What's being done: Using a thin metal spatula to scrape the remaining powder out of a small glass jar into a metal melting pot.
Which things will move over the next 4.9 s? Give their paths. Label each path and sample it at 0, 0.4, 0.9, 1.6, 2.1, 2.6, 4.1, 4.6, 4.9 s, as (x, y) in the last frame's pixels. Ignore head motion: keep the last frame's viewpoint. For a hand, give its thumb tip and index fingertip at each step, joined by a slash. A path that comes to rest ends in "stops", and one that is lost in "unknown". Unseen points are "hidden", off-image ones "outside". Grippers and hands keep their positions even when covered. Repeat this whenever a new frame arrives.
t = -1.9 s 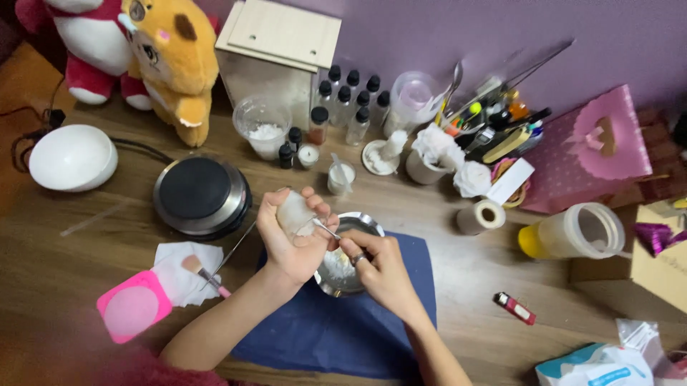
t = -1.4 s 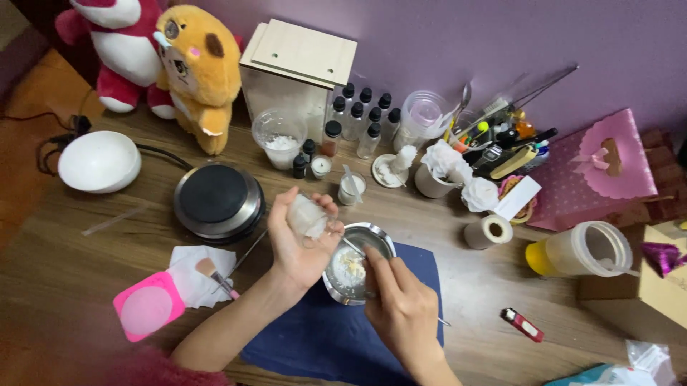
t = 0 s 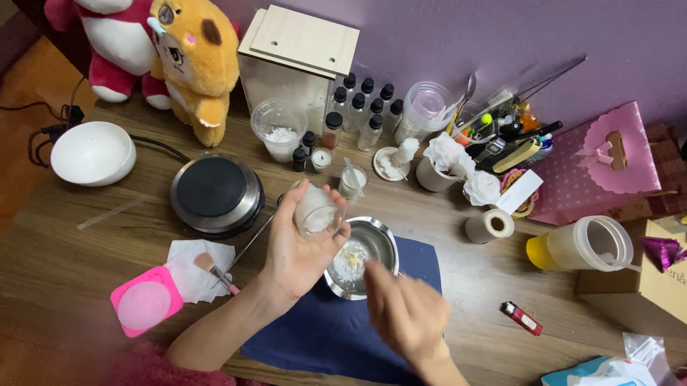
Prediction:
small glass jar with white residue: (317, 211) (313, 215) (313, 214) (319, 214) (355, 214) (356, 259) (355, 284) (357, 288) (353, 298)
thin metal spatula: hidden (381, 345) (378, 313) (374, 269) (397, 277) (423, 286) (426, 317) (421, 311) (416, 307)
left hand: (307, 182)/(322, 189) (310, 184)/(322, 190) (296, 179)/(323, 190) (298, 181)/(328, 195) (338, 215)/(365, 188) (383, 286)/(394, 227) (365, 293)/(376, 273) (367, 297)/(377, 276) (368, 301)/(376, 284)
right hand: (368, 283)/(367, 267) (325, 375)/(355, 361) (339, 311)/(341, 309) (368, 263)/(367, 248) (406, 263)/(403, 245) (403, 271)/(400, 254) (416, 301)/(388, 280) (396, 300)/(385, 287) (392, 300)/(384, 287)

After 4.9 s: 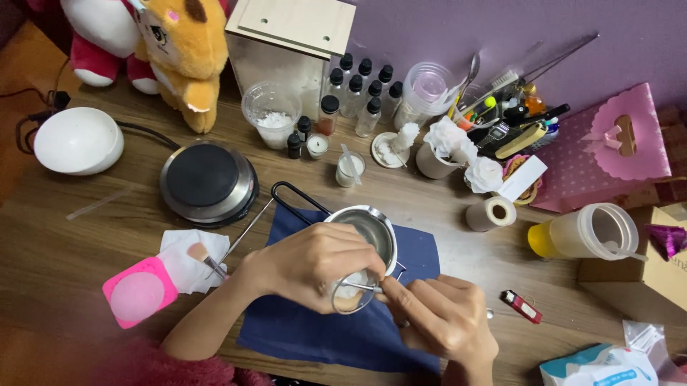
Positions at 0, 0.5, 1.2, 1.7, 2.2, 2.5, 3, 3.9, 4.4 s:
small glass jar with white residue: (351, 289) (346, 280) (358, 261) (357, 265) (358, 252) (358, 254) (345, 226) (331, 246) (345, 267)
thin metal spatula: (416, 299) (410, 285) (393, 284) (396, 281) (401, 277) (404, 284) (429, 278) (421, 262) (435, 278)
left hand: (367, 293)/(375, 276) (358, 289)/(370, 271) (373, 274)/(364, 248) (364, 267)/(363, 249) (364, 269)/(375, 246) (366, 273)/(368, 251) (353, 247)/(364, 219) (350, 253)/(354, 235) (355, 277)/(367, 250)
right hand: (392, 292)/(383, 278) (387, 280)/(384, 275) (363, 280)/(362, 263) (355, 268)/(357, 259) (362, 258)/(364, 251) (360, 262)/(364, 257) (392, 252)/(394, 259) (381, 271)/(392, 260) (410, 263)/(394, 254)

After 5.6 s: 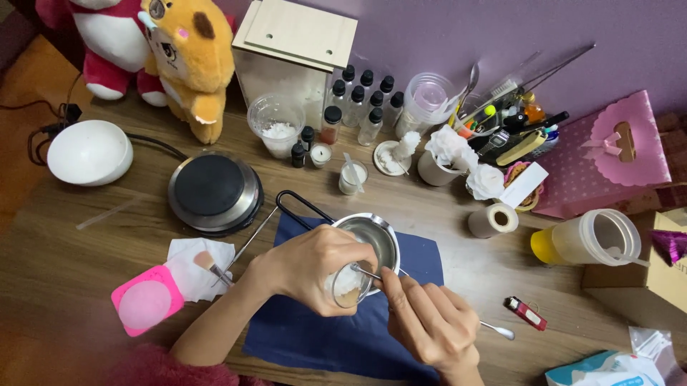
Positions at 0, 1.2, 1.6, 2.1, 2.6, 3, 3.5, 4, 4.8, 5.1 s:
small glass jar with white residue: (348, 283) (351, 251) (346, 255) (343, 255) (340, 257) (337, 261) (343, 253) (358, 235) (341, 253) (340, 253)
thin metal spatula: (432, 300) (411, 276) (411, 286) (408, 284) (407, 289) (406, 293) (407, 284) (400, 286) stops
left hand: (357, 297)/(365, 274) (366, 251)/(358, 234) (364, 260)/(357, 241) (358, 266)/(356, 244) (351, 275)/(354, 251) (341, 282)/(347, 259) (353, 273)/(357, 247) (378, 238)/(360, 217) (374, 263)/(355, 238) (368, 259)/(353, 238)
right hand: (392, 285)/(389, 268) (395, 269)/(391, 276) (398, 278)/(398, 292) (397, 274)/(395, 288) (393, 277)/(393, 292) (388, 276)/(392, 297) (391, 268)/(396, 289) (378, 260)/(383, 264) (374, 263)/(380, 277) (373, 263)/(379, 273)

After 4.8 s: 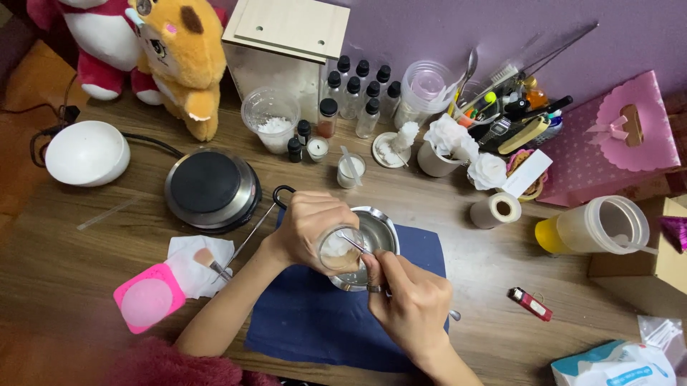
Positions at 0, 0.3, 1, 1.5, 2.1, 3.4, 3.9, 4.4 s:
small glass jar with white residue: (338, 248) (337, 248) (336, 231) (343, 250) (340, 251) (337, 254) (342, 260) (339, 247)
thin metal spatula: (398, 276) (398, 276) (422, 269) (420, 268) (416, 264) (415, 263) (406, 273) (427, 275)
left hand: (371, 257)/(352, 232) (366, 253)/(350, 233) (352, 233)/(346, 217) (352, 259)/(349, 234) (347, 263)/(349, 238) (348, 271)/(346, 246) (349, 276)/(356, 254) (352, 265)/(354, 236)
right hand: (371, 257)/(378, 272) (371, 258)/(378, 268) (391, 248)/(395, 244) (384, 247)/(387, 246) (386, 249)/(384, 250) (385, 253)/(384, 254) (376, 270)/(374, 269) (394, 262)/(396, 257)

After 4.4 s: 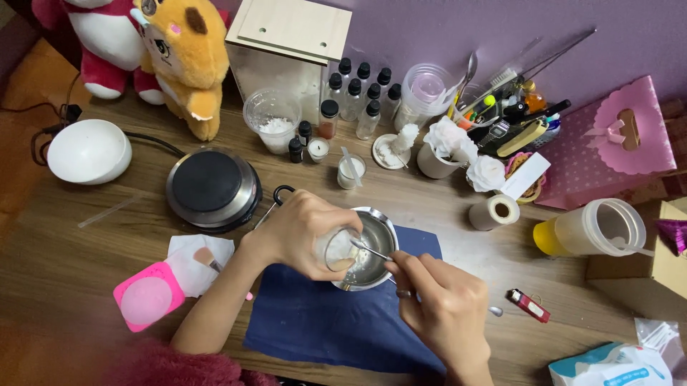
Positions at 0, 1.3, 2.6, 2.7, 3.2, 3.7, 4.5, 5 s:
small glass jar with white residue: (338, 248) (342, 256) (356, 260) (354, 259) (347, 258) stops
thin metal spatula: (425, 277) (418, 291) (410, 287) (412, 281) (405, 271) (407, 274) (408, 273) (402, 272)
left hand: (350, 266)/(353, 237) (352, 263)/(353, 242) (370, 271)/(364, 245) (370, 270)/(368, 245) (358, 265)/(359, 242) (350, 273)/(355, 253) (347, 281)/(352, 258) (350, 268)/(356, 247)
right hand: (392, 263)/(394, 259) (384, 269)/(391, 274) (383, 266)/(382, 272) (383, 265)/(382, 271) (375, 258)/(382, 269) (373, 259)/(376, 264) stops

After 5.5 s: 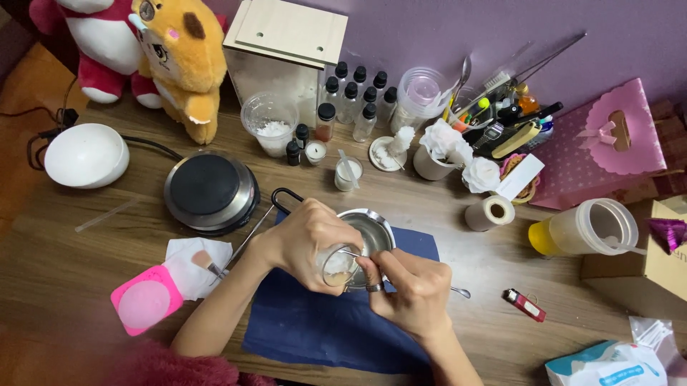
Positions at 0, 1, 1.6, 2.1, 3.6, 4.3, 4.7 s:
small glass jar with white residue: (338, 265) (345, 239) (344, 247) (345, 271) (349, 256) (349, 265) (348, 262)
thin metal spatula: (403, 272) (405, 270) (435, 275) (430, 283) (399, 286) (384, 298) (394, 283)
left hand: (344, 276)/(351, 257) (364, 251)/(359, 230) (361, 255)/(359, 234) (350, 286)/(352, 263) (360, 269)/(354, 245) (373, 277)/(347, 249) (373, 260)/(355, 243)
right hand: (366, 258)/(382, 276) (369, 244)/(377, 256) (391, 253)/(399, 255) (379, 263)/(393, 267) (365, 265)/(366, 256) (356, 269)/(353, 262) (358, 258)/(358, 255)

